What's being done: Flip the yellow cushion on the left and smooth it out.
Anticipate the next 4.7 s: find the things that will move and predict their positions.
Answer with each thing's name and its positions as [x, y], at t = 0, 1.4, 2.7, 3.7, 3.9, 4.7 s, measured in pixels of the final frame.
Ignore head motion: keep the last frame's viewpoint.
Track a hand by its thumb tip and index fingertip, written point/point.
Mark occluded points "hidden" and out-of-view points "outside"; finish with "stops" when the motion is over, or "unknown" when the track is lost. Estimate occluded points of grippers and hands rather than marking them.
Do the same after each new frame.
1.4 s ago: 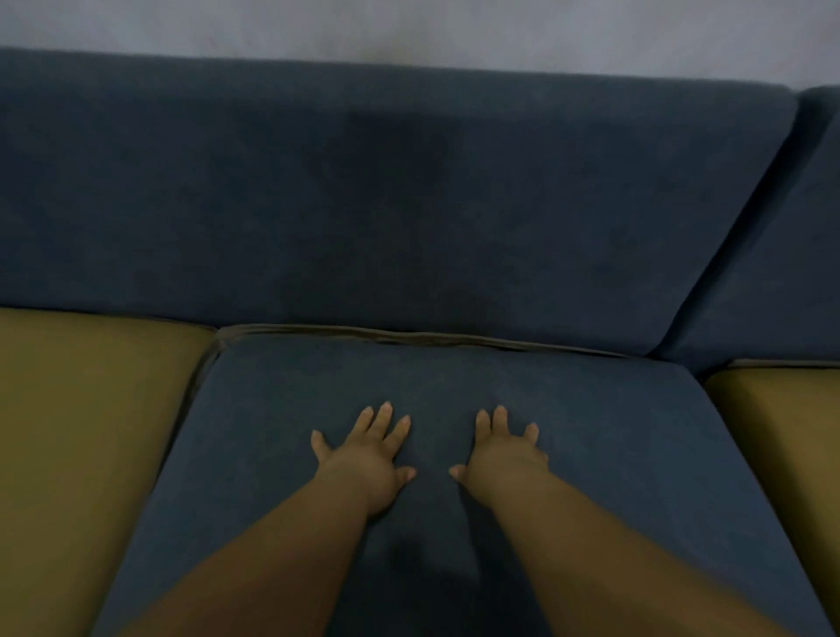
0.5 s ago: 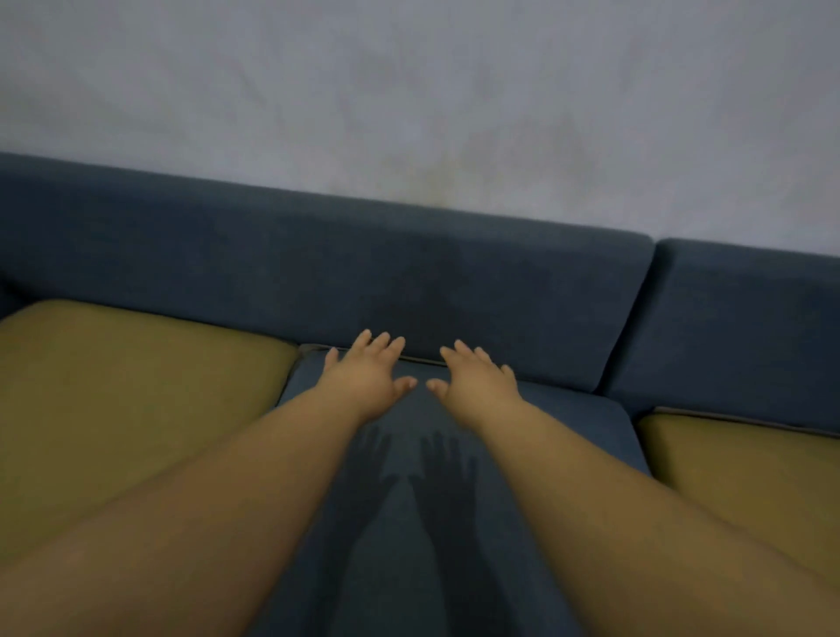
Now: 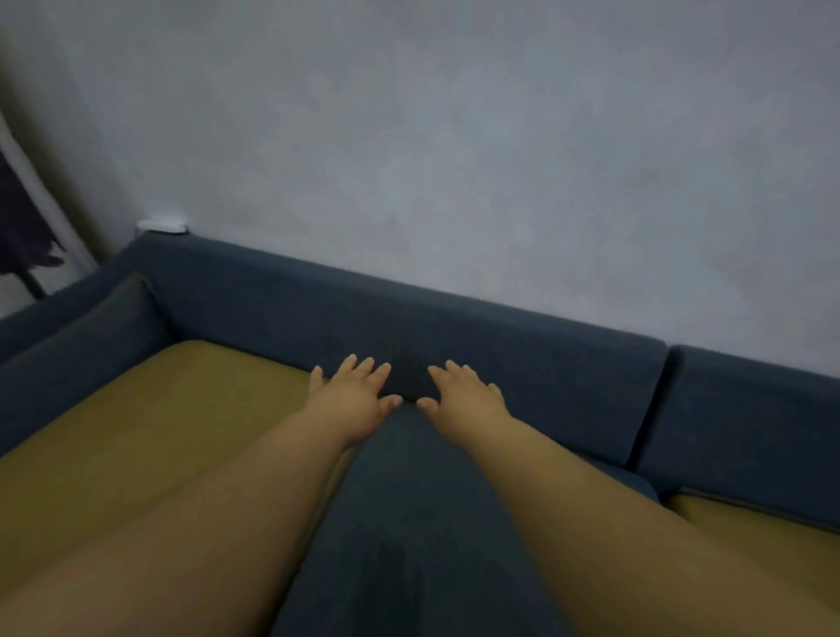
left hand: [398, 391]/[386, 357] [62, 318]/[69, 303] [193, 367]/[198, 354] [230, 361]/[238, 346] [238, 379]/[247, 367] [282, 381]/[292, 366]
right hand: [421, 395]/[434, 361] [103, 326]/[135, 313] [195, 367]/[211, 358] [235, 363]/[252, 348] [249, 380]/[267, 371] [292, 382]/[309, 370]

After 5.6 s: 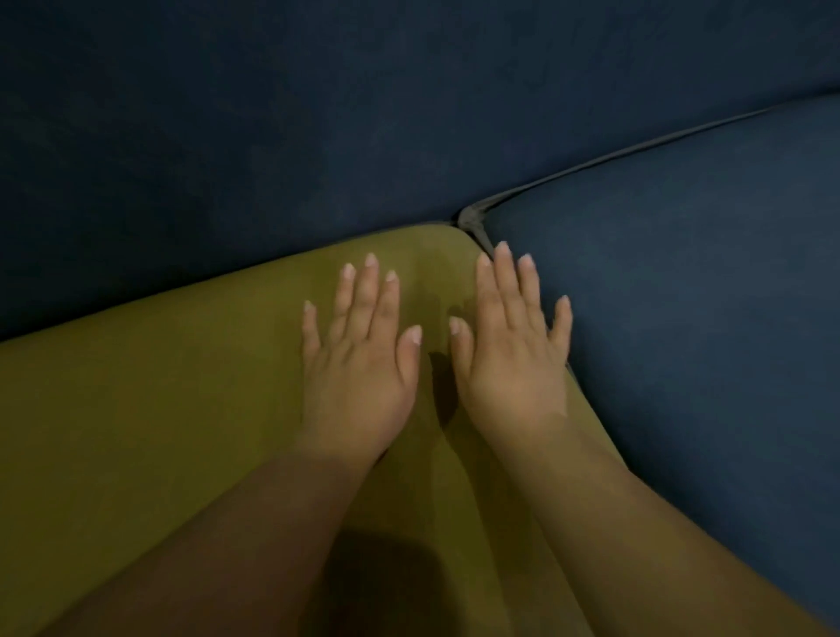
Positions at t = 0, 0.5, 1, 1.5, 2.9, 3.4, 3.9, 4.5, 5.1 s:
left hand: [408, 333]/[390, 277] [416, 366]/[397, 314] [360, 450]/[348, 383] [135, 564]/[133, 475] outside outside outside outside outside
right hand: [462, 319]/[486, 262] [453, 361]/[468, 310] [384, 444]/[408, 373] [180, 541]/[200, 451] outside outside outside outside outside

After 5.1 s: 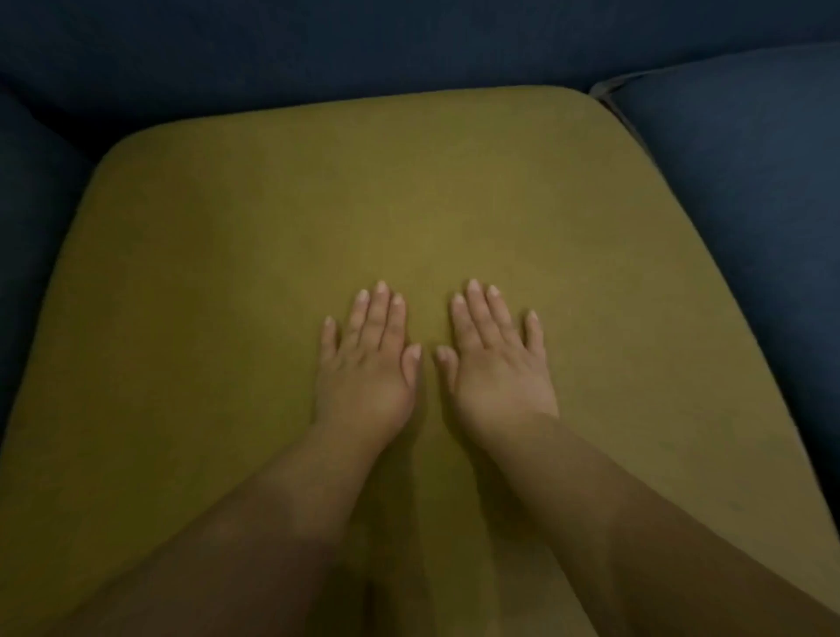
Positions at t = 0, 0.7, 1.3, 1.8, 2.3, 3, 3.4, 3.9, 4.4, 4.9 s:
left hand: [413, 334]/[394, 279] [683, 356]/[660, 292] [713, 384]/[698, 312] [671, 504]/[655, 429] [569, 544]/[556, 454] [436, 584]/[423, 469] [201, 605]/[193, 498] [68, 620]/[54, 529] outside outside/[175, 591]
right hand: [440, 330]/[458, 273] [689, 352]/[711, 301] [780, 399]/[830, 341] [688, 494]/[716, 437] [598, 536]/[624, 465] [453, 571]/[471, 465] [245, 592]/[268, 492] [118, 633]/[161, 509] outside/[81, 563] outside/[229, 572]

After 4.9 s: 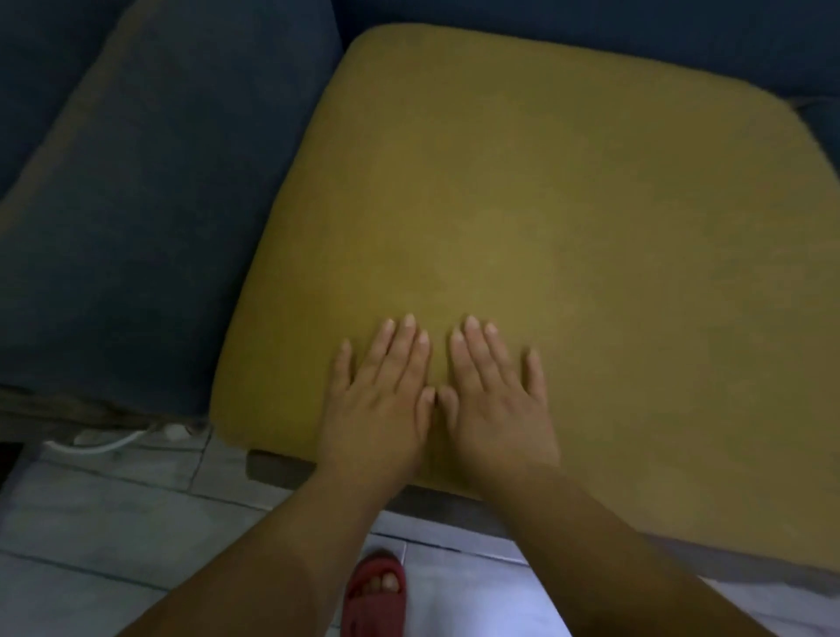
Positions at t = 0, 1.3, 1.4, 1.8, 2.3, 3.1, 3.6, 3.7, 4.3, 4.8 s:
yellow seat cushion with white mesh underside: [551, 256] [551, 256] [547, 266] [562, 262] [628, 226] outside outside outside outside hidden
left hand: [427, 368]/[419, 319] [464, 516]/[486, 496] [467, 512]/[485, 497] [485, 547]/[478, 505] [601, 546]/[622, 567] unknown
right hand: [439, 376]/[452, 325] [541, 546]/[567, 510] [548, 514]/[563, 500] [586, 525]/[571, 525] outside unknown

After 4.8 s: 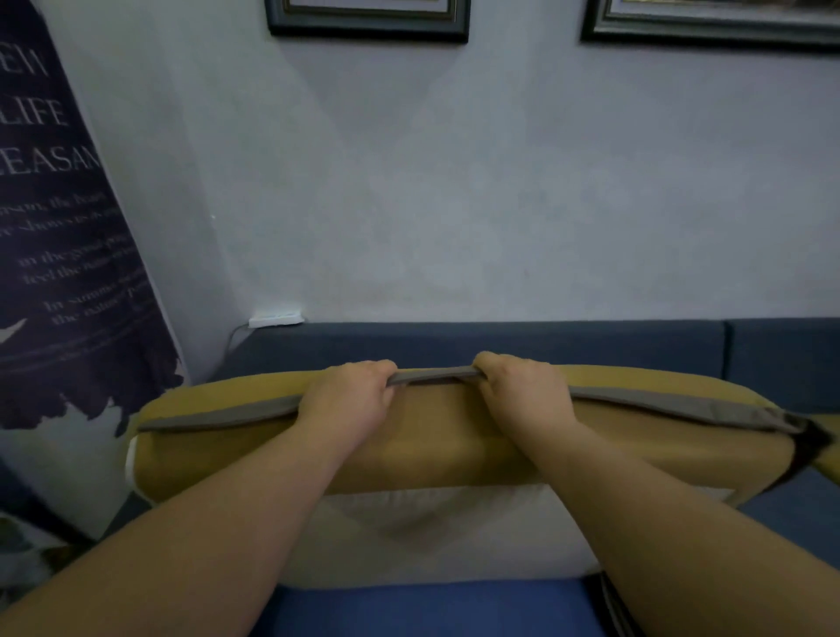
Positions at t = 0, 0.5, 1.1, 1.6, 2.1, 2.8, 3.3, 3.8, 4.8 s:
yellow seat cushion with white mesh underside: [446, 486] [462, 484] [452, 386] [431, 400] [425, 442] [427, 496] [430, 517] stops
left hand: [394, 370]/[391, 379] [419, 338]/[404, 353] [425, 303]/[414, 316] [410, 329]/[403, 345] [407, 371]/[400, 383] [407, 429]/[397, 424] [407, 439]/[397, 428] [348, 448]/[335, 439] [400, 446]/[393, 431]
right hand: [479, 362]/[485, 376] [468, 337]/[489, 350] [451, 300]/[466, 308] [429, 334]/[433, 340] [426, 373]/[430, 376] [420, 432]/[427, 420] [422, 442]/[429, 428] [363, 449]/[367, 433] [407, 444]/[411, 430]

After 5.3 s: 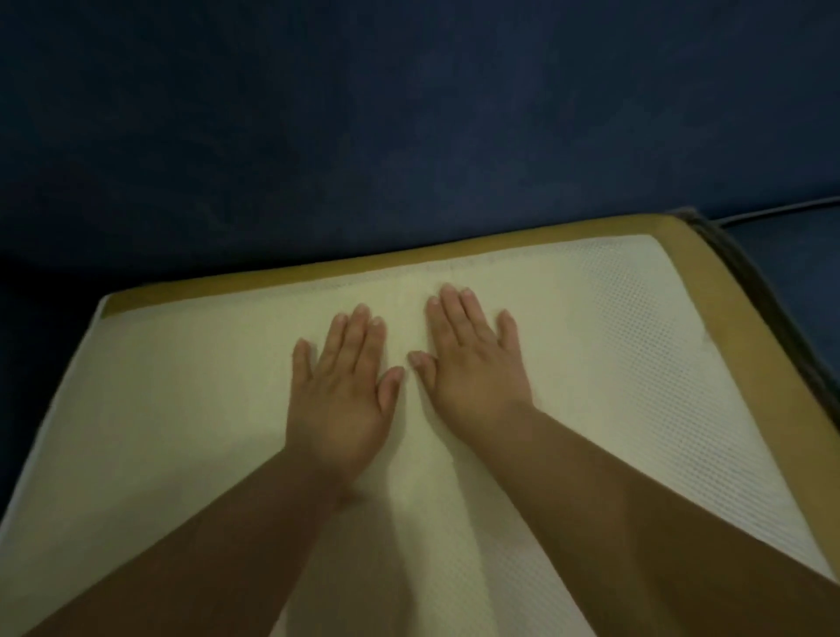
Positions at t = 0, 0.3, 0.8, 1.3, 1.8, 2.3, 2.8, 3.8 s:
left hand: [390, 362]/[372, 308] [483, 360]/[460, 309] [588, 393]/[560, 344] [615, 390]/[585, 321] [575, 526]/[551, 445] [512, 569]/[491, 480] outside/[315, 548] outside/[45, 628]
right hand: [417, 341]/[435, 286] [504, 338]/[520, 288] [613, 371]/[634, 316] [646, 354]/[678, 295] [622, 521]/[640, 452] [570, 585]/[587, 477] outside/[397, 550] outside/[186, 600]

